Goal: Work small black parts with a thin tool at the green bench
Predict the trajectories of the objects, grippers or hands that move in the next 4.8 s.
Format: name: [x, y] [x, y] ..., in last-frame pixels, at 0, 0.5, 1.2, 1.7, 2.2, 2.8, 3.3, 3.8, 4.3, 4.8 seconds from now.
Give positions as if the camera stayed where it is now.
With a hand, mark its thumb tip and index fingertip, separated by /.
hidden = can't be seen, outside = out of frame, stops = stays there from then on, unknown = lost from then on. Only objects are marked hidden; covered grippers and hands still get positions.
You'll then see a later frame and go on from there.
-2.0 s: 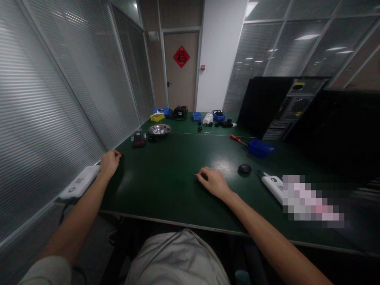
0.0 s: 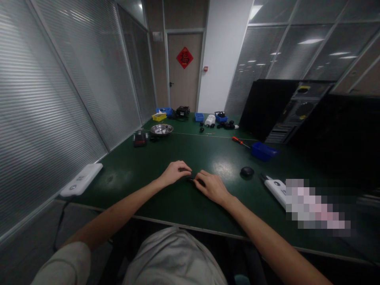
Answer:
small black cap-like part: [191, 179] [186, 176] [152, 156] [126, 153] [125, 154] hidden hidden [172, 169] [188, 176] [186, 178]
left hand: [191, 174]/[192, 173] [190, 182]/[193, 178] [151, 160]/[156, 156] [128, 153]/[129, 151] [125, 154]/[128, 154] [124, 155]/[124, 156] [125, 155]/[124, 156] [173, 171]/[174, 171] [191, 180]/[193, 175] [191, 181]/[193, 179]

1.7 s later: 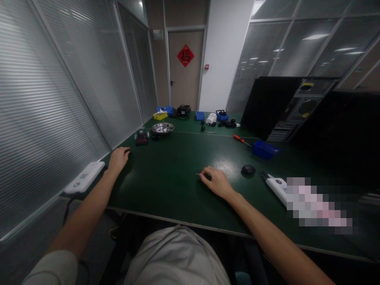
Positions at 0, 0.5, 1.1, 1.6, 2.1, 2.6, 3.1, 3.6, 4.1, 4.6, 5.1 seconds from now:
small black cap-like part: [128, 152] [127, 152] hidden hidden [174, 168] [189, 174] [188, 176] [189, 177] stops
left hand: [130, 152]/[131, 150] [127, 152]/[130, 153] [126, 153]/[126, 154] [127, 153]/[126, 154] [175, 169]/[176, 169] [192, 178]/[194, 174] [192, 179]/[194, 177] [192, 180]/[195, 178] [192, 178]/[194, 176] [191, 171]/[192, 171] [186, 166]/[191, 161]

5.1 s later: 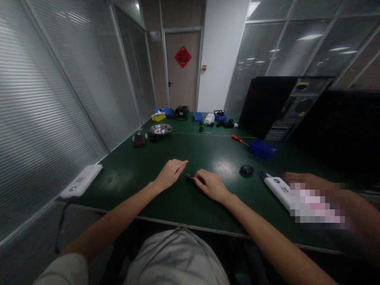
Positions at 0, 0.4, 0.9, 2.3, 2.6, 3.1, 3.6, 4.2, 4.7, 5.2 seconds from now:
small black cap-like part: [189, 177] [189, 177] [186, 174] hidden hidden hidden [129, 154] [132, 154] [168, 167] [185, 176]
left hand: [184, 167]/[189, 162] [187, 177]/[194, 166] [188, 179]/[192, 177] unknown

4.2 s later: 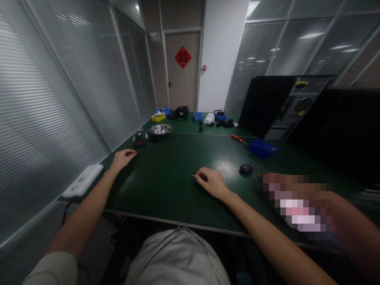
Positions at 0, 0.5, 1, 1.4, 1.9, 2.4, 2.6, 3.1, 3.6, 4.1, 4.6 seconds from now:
small black cap-like part: [132, 154] [169, 166] [184, 175] [187, 177] [189, 179] [188, 179] [188, 178] [189, 179] [188, 178] [183, 175] [159, 161]
left hand: [135, 155]/[136, 153] [170, 169]/[172, 166] [188, 179]/[190, 177] [188, 178]/[191, 177] [189, 180]/[192, 179] [186, 173]/[186, 172] [181, 170]/[184, 170] [176, 173]/[178, 180] [178, 175]/[180, 178] [187, 178]/[189, 175] [160, 164]/[162, 161]

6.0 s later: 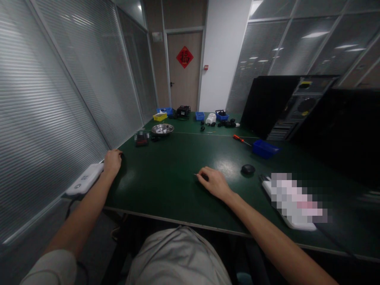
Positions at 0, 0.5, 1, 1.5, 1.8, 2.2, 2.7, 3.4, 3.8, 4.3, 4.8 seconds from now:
small black cap-like part: [121, 154] [121, 154] [164, 165] [185, 176] [187, 178] [189, 180] [189, 178] [180, 173] [169, 164] [121, 155] [122, 155]
left hand: [121, 155]/[123, 154] [120, 155]/[121, 154] [165, 167]/[165, 167] [189, 178]/[191, 177] [190, 179]/[192, 178] [190, 180]/[193, 179] [188, 175]/[189, 173] [186, 177]/[189, 175] [169, 167]/[173, 164] [123, 155]/[124, 153] [123, 155]/[125, 154]

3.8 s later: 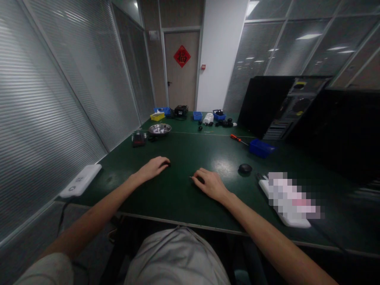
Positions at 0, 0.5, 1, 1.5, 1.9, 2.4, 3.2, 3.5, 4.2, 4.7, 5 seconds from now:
small black cap-like part: [166, 164] [117, 155] [119, 155] [119, 155] [181, 174] [185, 176] [186, 177] [186, 175] [188, 178] [185, 178] [183, 174]
left hand: [167, 167]/[170, 164] [119, 156]/[120, 154] [119, 156]/[122, 154] [121, 156]/[122, 154] [182, 176]/[182, 174] [188, 179]/[191, 177] [188, 179]/[191, 177] [188, 177]/[190, 175] [186, 173]/[188, 173] [188, 182]/[193, 176] [185, 177]/[188, 174]

